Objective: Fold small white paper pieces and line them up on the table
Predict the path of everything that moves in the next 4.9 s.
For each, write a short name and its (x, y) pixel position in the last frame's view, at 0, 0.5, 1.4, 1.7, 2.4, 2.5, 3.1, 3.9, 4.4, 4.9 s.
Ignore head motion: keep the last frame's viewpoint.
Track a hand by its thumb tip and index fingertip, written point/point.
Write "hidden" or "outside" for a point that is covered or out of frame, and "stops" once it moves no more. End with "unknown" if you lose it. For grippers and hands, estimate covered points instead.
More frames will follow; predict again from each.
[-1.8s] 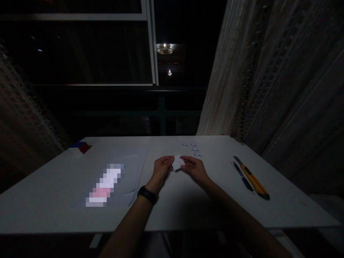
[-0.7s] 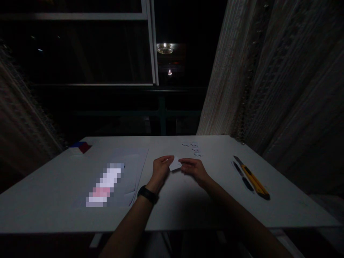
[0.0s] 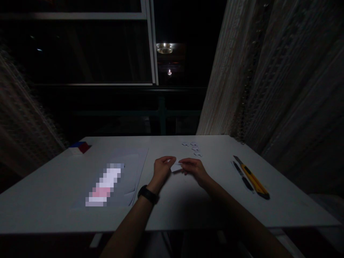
small folded white paper: (176, 166) (178, 168) (182, 174) stops
left hand: (176, 159)/(175, 159) (178, 162)/(178, 159) (183, 170)/(184, 166) (184, 171)/(184, 165) (183, 171)/(182, 164) (183, 171)/(182, 163) (179, 165)/(181, 166) (180, 164)/(180, 171) (181, 167)/(183, 168) (180, 166)/(182, 168)
right hand: (182, 166)/(180, 163) (182, 166)/(181, 163) (183, 168)/(184, 168) (182, 165)/(185, 168) (182, 166)/(183, 167) (181, 166)/(183, 167) (180, 166)/(183, 168) (180, 168)/(185, 166) stops

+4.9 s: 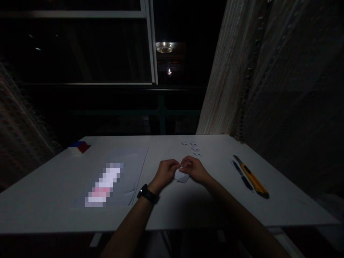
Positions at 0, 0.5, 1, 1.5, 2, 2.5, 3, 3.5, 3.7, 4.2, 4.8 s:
small folded white paper: (182, 175) (182, 174) (182, 174) (183, 175) (183, 176) (184, 176) (185, 176) (185, 178) (183, 173) (181, 165) (181, 168)
left hand: (179, 166)/(182, 168) (179, 165)/(182, 167) (180, 164)/(181, 168) (181, 165)/(180, 169) (181, 166)/(181, 170) (182, 167)/(182, 170) (183, 165)/(182, 169) (182, 167)/(182, 171) (179, 163)/(179, 167) (176, 159)/(177, 163) (177, 162)/(176, 161)
right hand: (180, 170)/(182, 165) (180, 171)/(182, 164) (181, 171)/(182, 163) (181, 171)/(183, 163) (181, 173)/(183, 163) (182, 175)/(184, 165) (182, 174)/(183, 165) (183, 173)/(181, 165) (183, 166)/(182, 159) (182, 168)/(182, 156) (180, 173)/(178, 165)

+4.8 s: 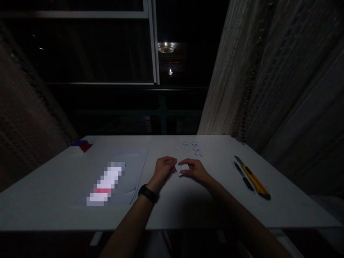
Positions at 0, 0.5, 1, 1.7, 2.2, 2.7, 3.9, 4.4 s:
left hand: (178, 162)/(177, 161) (179, 161)/(178, 160) (181, 161)/(179, 161) (182, 162)/(182, 163) (183, 163)/(183, 165) (181, 162)/(181, 165) (181, 161)/(180, 162) (182, 163)/(182, 166)
right hand: (181, 173)/(179, 165) (181, 170)/(179, 165) (182, 174)/(179, 169) (181, 167)/(181, 168) stops

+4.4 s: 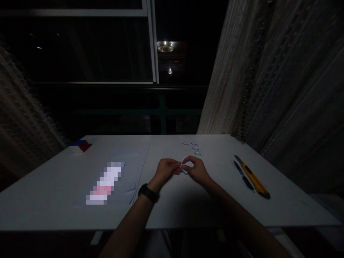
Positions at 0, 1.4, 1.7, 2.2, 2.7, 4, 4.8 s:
left hand: (182, 163)/(181, 165) (181, 163)/(180, 170) stops
right hand: (182, 166)/(184, 164) (182, 170)/(181, 157) (181, 172)/(180, 158) (182, 173)/(181, 161) (183, 173)/(183, 160) (182, 175)/(181, 164) (184, 173)/(182, 161)

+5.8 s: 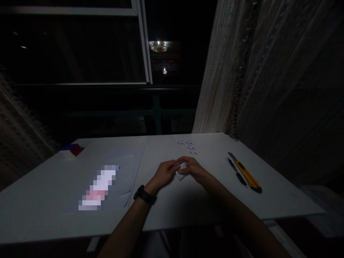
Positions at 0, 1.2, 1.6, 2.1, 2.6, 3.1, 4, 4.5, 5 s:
small folded white paper: (181, 171) (180, 169) (180, 168) (180, 168) (176, 160) (174, 164) (171, 163) (172, 167) (174, 167)
left hand: (180, 167)/(176, 173) (178, 165)/(178, 168) (177, 165)/(177, 169) (177, 164)/(176, 168) (176, 161)/(174, 159) (176, 162)/(174, 162) (172, 159)/(168, 157) (173, 160)/(171, 160) (173, 161)/(172, 160)
right hand: (179, 173)/(177, 163) (177, 171)/(178, 162) (176, 174)/(176, 163) (176, 172)/(176, 163) (179, 164)/(181, 155) (178, 164)/(178, 161) (176, 168)/(175, 161) (176, 169)/(174, 165) (176, 164)/(175, 163)

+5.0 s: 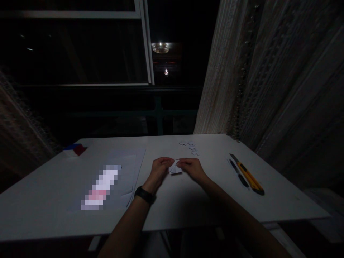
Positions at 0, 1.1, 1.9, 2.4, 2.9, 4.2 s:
small folded white paper: (175, 168) (177, 169) (178, 170) (178, 169) (178, 170) (179, 174)
left hand: (175, 162)/(174, 161) (178, 165)/(176, 160) (179, 167)/(177, 161) (179, 166)/(177, 161) (181, 169)/(178, 161) (179, 166)/(179, 166)

